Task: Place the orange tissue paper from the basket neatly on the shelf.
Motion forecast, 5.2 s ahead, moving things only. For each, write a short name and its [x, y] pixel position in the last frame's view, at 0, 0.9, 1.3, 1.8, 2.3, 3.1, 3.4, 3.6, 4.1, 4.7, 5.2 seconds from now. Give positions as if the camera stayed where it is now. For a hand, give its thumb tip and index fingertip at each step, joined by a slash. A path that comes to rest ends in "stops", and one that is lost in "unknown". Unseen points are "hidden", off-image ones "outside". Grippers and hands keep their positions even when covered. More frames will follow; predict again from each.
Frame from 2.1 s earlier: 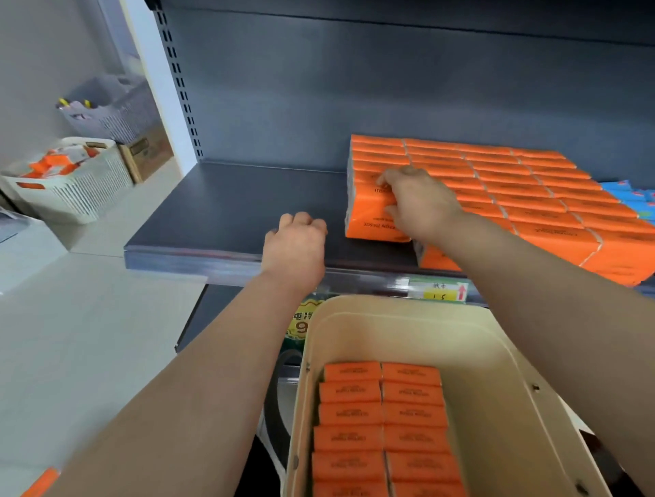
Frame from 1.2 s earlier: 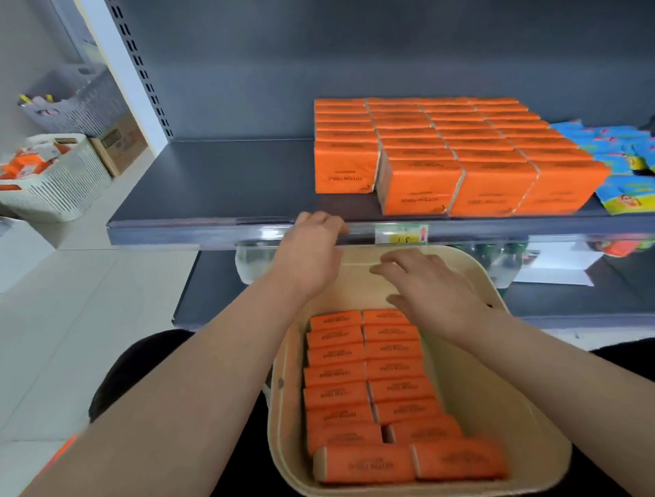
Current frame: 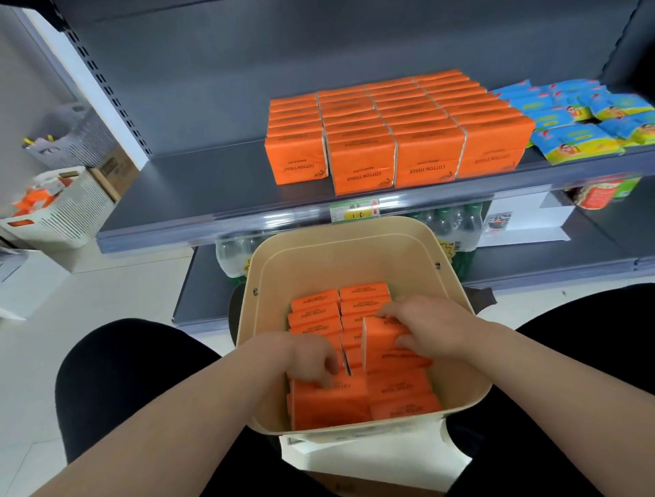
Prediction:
beige plastic basket: [358, 328] [358, 328] [358, 328] [358, 328] [358, 328] [358, 328] [358, 328] [358, 328] [346, 335] [300, 347] [313, 357]
orange tissue pack: [330, 400] [296, 212] [295, 180] [303, 164] [284, 153] stops
orange tissue pack: [393, 344] [379, 235] [365, 235] [356, 229] [312, 191] [283, 180] [289, 183] stops
left hand: [337, 384]/[338, 368] [286, 203]/[302, 183] [288, 178]/[293, 148] [297, 162]/[298, 134] [246, 203]/[252, 183] [230, 199]/[231, 181] [234, 207]/[237, 193] [253, 232]/[254, 221] [243, 304]/[251, 278] [190, 309]/[196, 282] [228, 292]/[240, 279]
right hand: [389, 335]/[370, 309] [383, 227]/[363, 200] [366, 227]/[349, 204] [357, 224]/[342, 200] [324, 187]/[307, 158] [295, 168]/[270, 151] [307, 189]/[275, 157] [362, 240]/[345, 216] [401, 293]/[396, 280] [341, 310]/[339, 276] [319, 297]/[304, 293]

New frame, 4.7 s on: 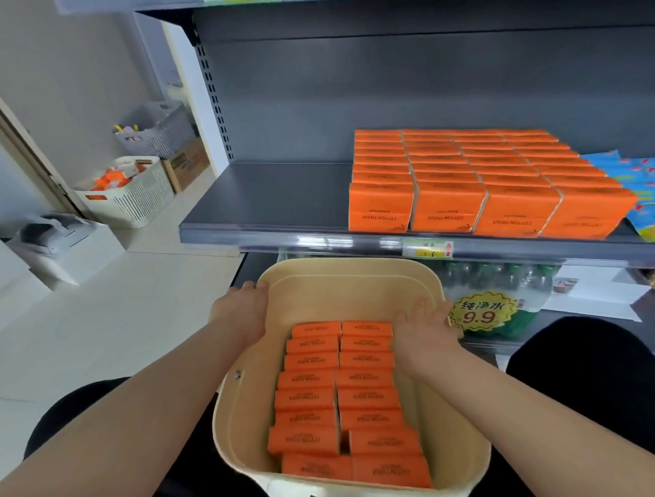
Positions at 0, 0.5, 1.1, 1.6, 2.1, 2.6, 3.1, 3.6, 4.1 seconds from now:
beige plastic basket: [350, 374] [359, 387] stops
orange tissue pack: [304, 440] [304, 440] [304, 440] [313, 449] [323, 364] [320, 354] [322, 344] [318, 271] [302, 173]
orange tissue pack: [385, 442] [385, 442] [385, 442] [385, 442] [378, 453] [381, 433] [361, 374] [364, 294] [378, 148]
left hand: [255, 314]/[263, 289] [293, 304]/[305, 294] [312, 350]/[321, 344] [311, 454]/[325, 423] [328, 364]/[327, 352] [313, 360]/[320, 345] [306, 343]/[319, 325] [305, 277]/[307, 255] [286, 172]/[286, 155]
right hand: [404, 346]/[404, 310] [383, 328]/[366, 320] [370, 383]/[359, 382] [377, 393]/[365, 393] [380, 447]/[376, 430] [379, 386]/[378, 389] [361, 377]/[356, 347] [382, 295]/[365, 259] [400, 141]/[379, 108]

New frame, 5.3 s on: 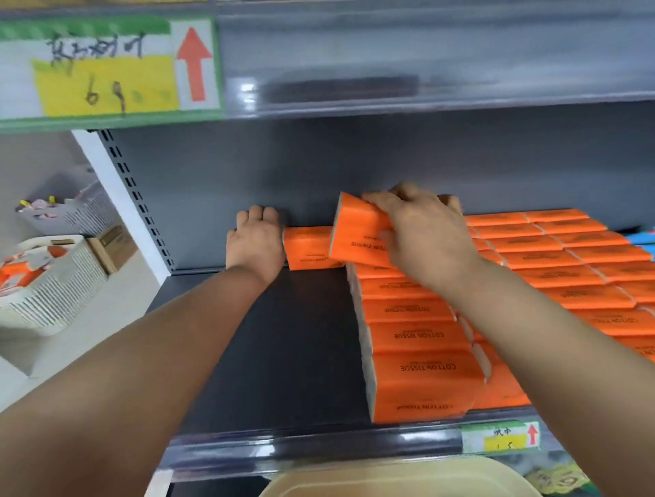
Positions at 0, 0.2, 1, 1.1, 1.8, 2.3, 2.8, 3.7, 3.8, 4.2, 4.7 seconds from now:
orange tissue pack: [365, 232] [295, 240] [287, 260] [284, 259] [303, 362] stops
left hand: [259, 240]/[266, 218] [229, 251]/[238, 224] [242, 279]/[257, 256] [239, 275]/[251, 253] outside/[313, 451] outside outside outside outside outside outside
right hand: [389, 227]/[363, 183] [316, 233]/[291, 200] [311, 248]/[291, 221] [316, 246]/[296, 220] outside outside outside outside outside outside outside

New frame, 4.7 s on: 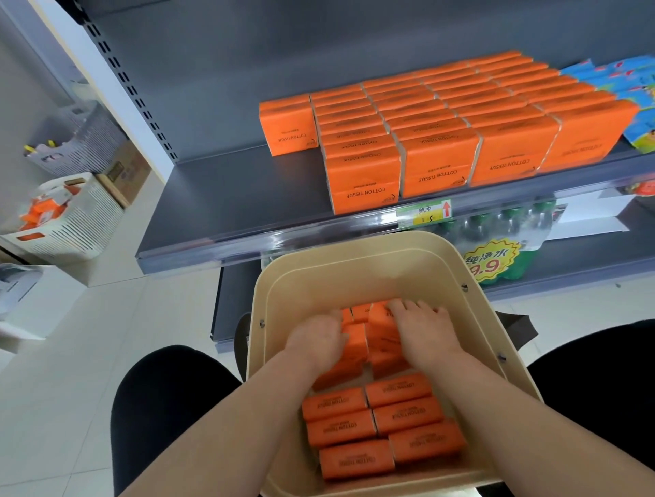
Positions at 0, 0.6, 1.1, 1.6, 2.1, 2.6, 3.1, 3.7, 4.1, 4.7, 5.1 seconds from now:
orange tissue pack: [343, 344] [350, 335] [328, 271] [286, 172] [291, 131] [304, 130] [298, 125] [291, 120] stops
orange tissue pack: [387, 323] [390, 326] [397, 272] [379, 124] [360, 96] [366, 106] [287, 129] [293, 145] stops
left hand: [342, 330]/[336, 320] [330, 343]/[340, 318] [316, 276]/[314, 240] [264, 184]/[262, 159] [268, 131]/[279, 108] [279, 125]/[286, 102] [240, 148]/[242, 118] [241, 155]/[246, 123] [245, 155]/[250, 121] [327, 323]/[337, 297] [336, 355]/[346, 339]
right hand: [409, 319]/[390, 301] [411, 320]/[394, 308] [427, 271]/[399, 233] [419, 114]/[385, 80] [389, 80]/[359, 46] [396, 92]/[367, 61] [296, 113]/[272, 91] [306, 124]/[278, 101] [315, 140]/[293, 115] [408, 313]/[388, 299] [412, 335]/[395, 322]

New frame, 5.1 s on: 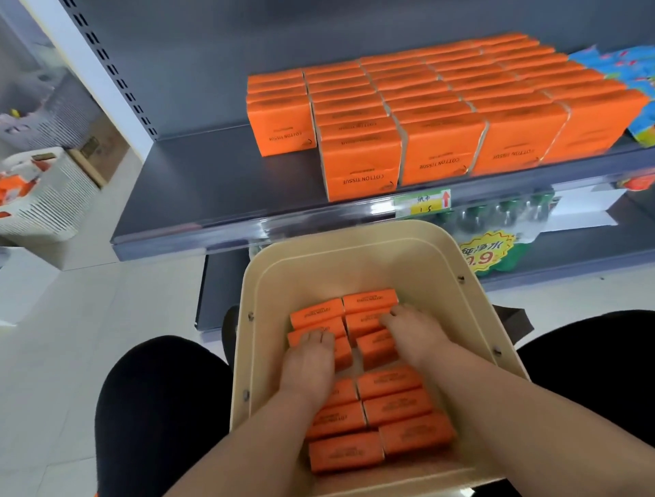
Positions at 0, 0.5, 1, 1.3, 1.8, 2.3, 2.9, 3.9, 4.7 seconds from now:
orange tissue pack: [336, 354] [333, 358] [328, 363] [331, 361] [336, 320] [296, 212] [286, 168] [278, 129] [278, 129]
orange tissue pack: [379, 348] [382, 356] [379, 353] [373, 359] [378, 323] [376, 215] [349, 103] [267, 107] [265, 154]
left hand: [322, 352]/[332, 334] [316, 352]/[324, 335] [313, 362]/[314, 350] [314, 358]/[317, 349] [316, 327]/[322, 314] [259, 220]/[269, 189] [256, 157]/[261, 135] [212, 141]/[210, 106] [220, 169]/[213, 140]
right hand: [398, 329]/[382, 317] [389, 333]/[378, 326] [388, 348]/[381, 328] [391, 349]/[373, 330] [402, 322]/[386, 305] [414, 217]/[388, 181] [381, 89]/[346, 45] [285, 98]/[256, 58] [292, 146]/[265, 119]

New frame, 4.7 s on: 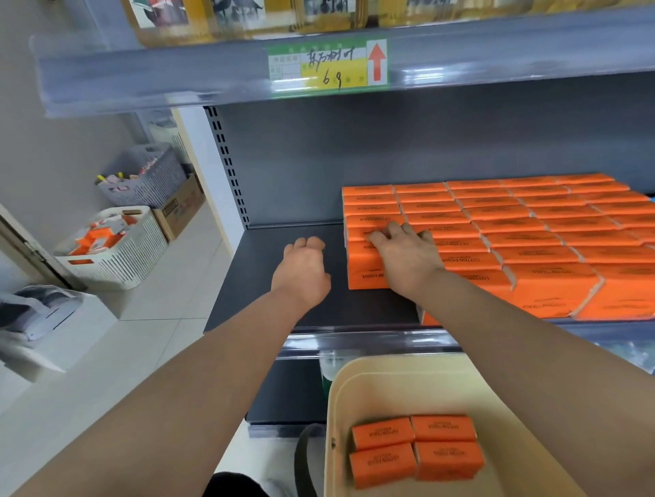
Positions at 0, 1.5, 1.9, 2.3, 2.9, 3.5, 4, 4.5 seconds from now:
orange tissue pack: [370, 265] [379, 254] stops
orange tissue pack: outside outside outside outside [436, 452] [407, 320] [411, 285] [386, 260]
orange tissue pack: hidden outside outside outside [492, 454] [489, 389] [464, 359] [391, 288]
left hand: [321, 271]/[317, 241] outside outside outside [409, 456]/[415, 431] [367, 312]/[388, 274] [377, 273]/[390, 245] [326, 276]/[335, 241]
right hand: [398, 261]/[372, 229] outside outside outside/[472, 486] [549, 480]/[510, 435] [550, 403]/[510, 362] [506, 366]/[478, 328] [422, 282]/[398, 250]

